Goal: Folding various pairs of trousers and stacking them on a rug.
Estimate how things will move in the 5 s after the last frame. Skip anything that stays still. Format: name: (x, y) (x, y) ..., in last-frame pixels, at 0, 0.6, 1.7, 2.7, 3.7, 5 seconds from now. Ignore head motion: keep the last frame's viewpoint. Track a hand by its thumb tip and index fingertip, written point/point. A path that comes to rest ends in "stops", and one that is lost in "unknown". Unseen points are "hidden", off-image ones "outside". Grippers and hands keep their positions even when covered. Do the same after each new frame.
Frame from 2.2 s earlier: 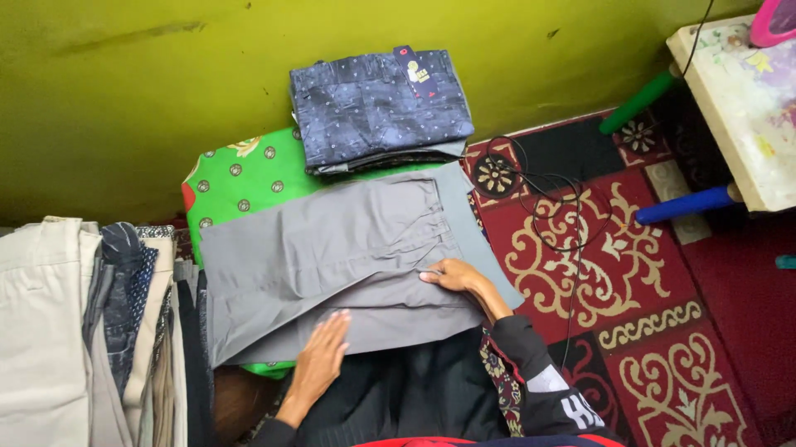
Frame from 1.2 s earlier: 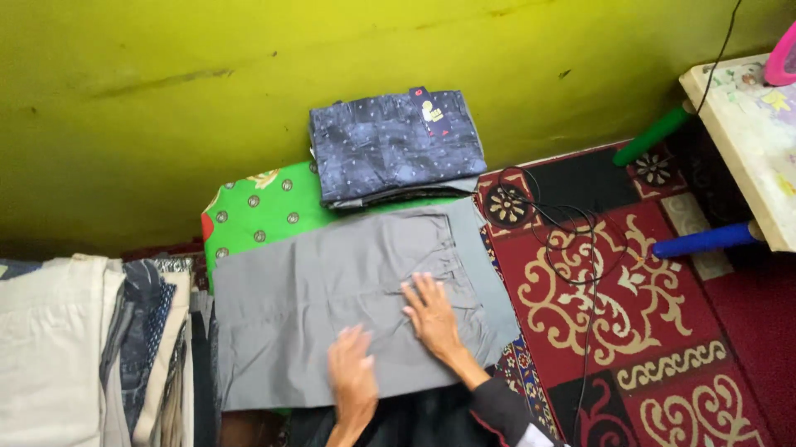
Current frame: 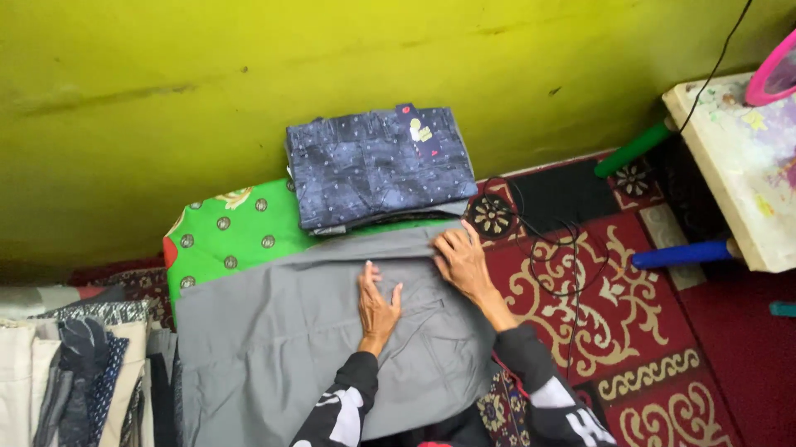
grey trousers: (333, 338) (335, 339) (338, 336) (338, 336) (338, 336) (348, 346)
left hand: (401, 284)/(370, 262) (387, 288)/(390, 282) (394, 266)/(388, 240) (260, 280)/(253, 274) (310, 354)/(279, 329) (231, 429)/(227, 433)
right hand: (434, 254)/(434, 244) (438, 252)/(439, 253) (403, 266)/(406, 240) (311, 305)/(305, 283) (298, 305)/(289, 276) (278, 337)/(269, 311)

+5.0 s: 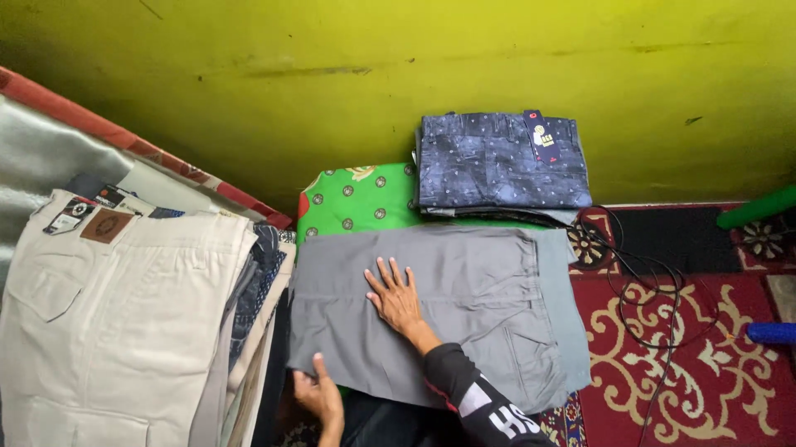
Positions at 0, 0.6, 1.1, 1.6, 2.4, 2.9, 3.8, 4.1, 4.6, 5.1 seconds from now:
grey trousers: (433, 317) (438, 309) (448, 307) (475, 304) (473, 300) (474, 305) stops
left hand: (318, 358)/(313, 361) (317, 354)/(327, 347) (349, 345)/(338, 330) (394, 316)/(394, 293) (417, 315)/(400, 281) (404, 382)/(406, 367) (377, 379)/(381, 368) (379, 379)/(383, 369) (378, 381)/(382, 378) (374, 393)/(381, 388)
right hand: (369, 294)/(367, 269) (372, 259)/(376, 253) (382, 320)/(371, 317) (433, 312)/(448, 274) (442, 319)/(453, 301) (438, 260)/(451, 253) (425, 226)/(420, 231) (412, 249)/(411, 231) (405, 236)/(399, 237) (402, 231)/(398, 232)

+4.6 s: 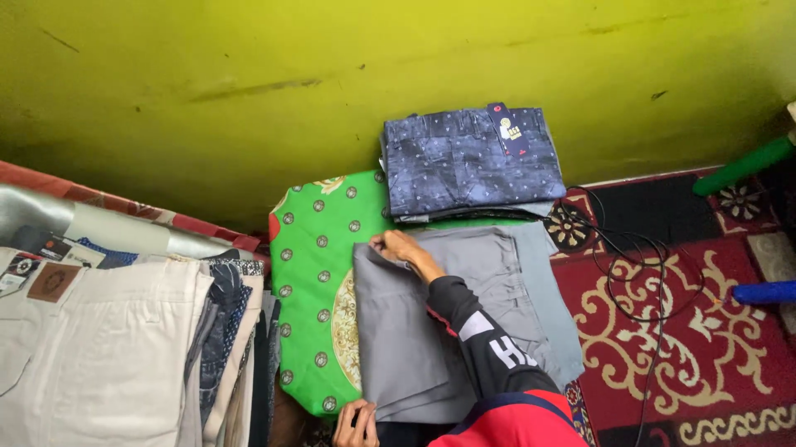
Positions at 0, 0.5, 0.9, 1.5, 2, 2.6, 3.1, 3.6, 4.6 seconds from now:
grey trousers: (460, 318) (462, 321) (459, 323) (464, 318) (461, 317) (463, 316) (465, 322) (465, 327) (488, 331)
left hand: (372, 409)/(376, 405) (370, 419)/(377, 413) (390, 317)/(378, 290) (400, 294)/(397, 273) (426, 298)/(404, 261) (420, 349)/(405, 316) (439, 375)/(429, 332) (371, 285)/(372, 262) (446, 332)/(453, 306)
right hand: (385, 250)/(380, 253) (381, 246)/(377, 247) (389, 252)/(399, 248) (416, 360)/(442, 346) (430, 378)/(440, 374) (423, 350)/(440, 318) (433, 314)/(441, 288) (427, 327)/(440, 299) (493, 361)/(482, 318)

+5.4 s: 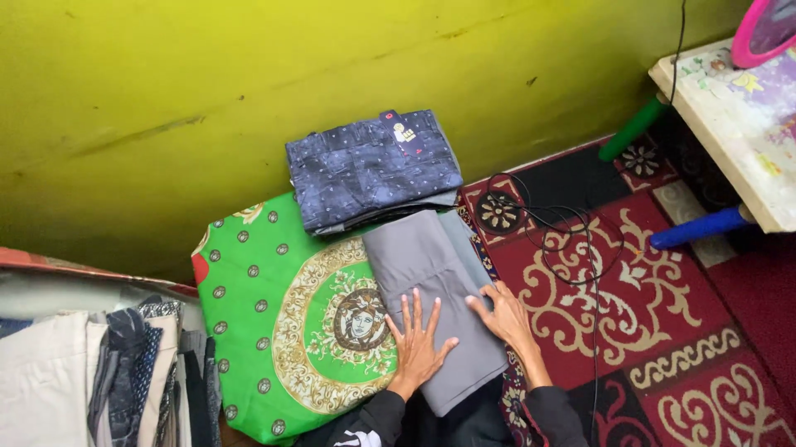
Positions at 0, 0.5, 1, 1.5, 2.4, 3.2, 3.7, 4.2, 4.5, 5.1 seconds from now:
grey trousers: (435, 308) (441, 307) (417, 260) (399, 313) (389, 322) stops
left hand: (456, 339)/(437, 300) (438, 332)/(427, 297) (376, 289)/(400, 279) (320, 343)/(316, 328) (318, 338)/(309, 306) (361, 318)/(332, 296) (374, 295)/(367, 274) (384, 305)/(377, 282) (385, 302)/(376, 276) (361, 318)/(327, 302)
right hand: (470, 302)/(482, 297) (466, 295)/(479, 294) (434, 312)/(396, 297) (448, 341)/(453, 328) (453, 259)/(463, 263) (369, 295)/(365, 273) (391, 317)/(392, 287) (407, 259)/(416, 252) (392, 287)/(392, 259) (367, 327)/(370, 293)

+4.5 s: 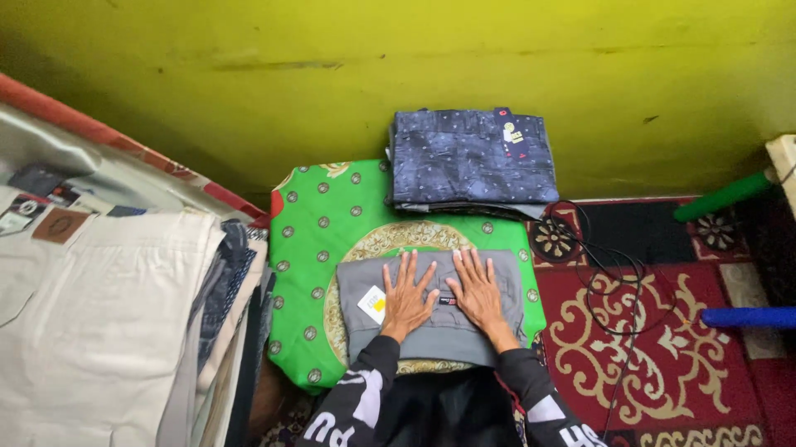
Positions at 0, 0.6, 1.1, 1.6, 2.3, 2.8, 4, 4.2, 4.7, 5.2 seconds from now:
left hand: (437, 292)/(435, 264) (409, 299)/(383, 274) (404, 305)/(391, 275) (399, 304)/(389, 279) (364, 316)/(352, 314) (366, 336)/(343, 313) (404, 301)/(404, 276) (373, 306)/(356, 279) (370, 324)/(348, 321) (369, 325)/(344, 319)
right hand: (447, 280)/(455, 253) (413, 310)/(424, 279) (413, 352)/(425, 320) (463, 322)/(483, 295) (417, 318)/(422, 290) (416, 319)/(421, 291) (466, 323)/(483, 294) (497, 321)/(525, 300) (503, 315)/(518, 310) (494, 318)/(514, 314)

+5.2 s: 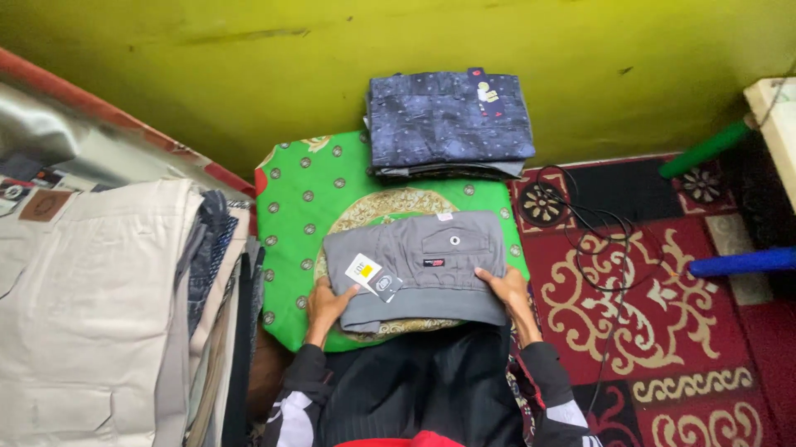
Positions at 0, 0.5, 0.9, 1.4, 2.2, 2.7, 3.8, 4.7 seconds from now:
grey trousers: (417, 271) (414, 276) (421, 278) (468, 141) (443, 135) stops
left hand: (355, 287)/(331, 284) (359, 290)/(341, 289) (348, 293)/(349, 291) (385, 150)/(369, 126) (372, 146)/(344, 113) (419, 123)/(418, 100) (420, 125)/(416, 101) (377, 126)/(368, 110)
right hand: (474, 273)/(494, 270) (469, 275)/(487, 266) (490, 277)/(493, 260) (546, 147)/(564, 133) (508, 125)/(527, 100) (423, 119)/(427, 95) (462, 105)/(479, 84) (417, 117)/(427, 96)

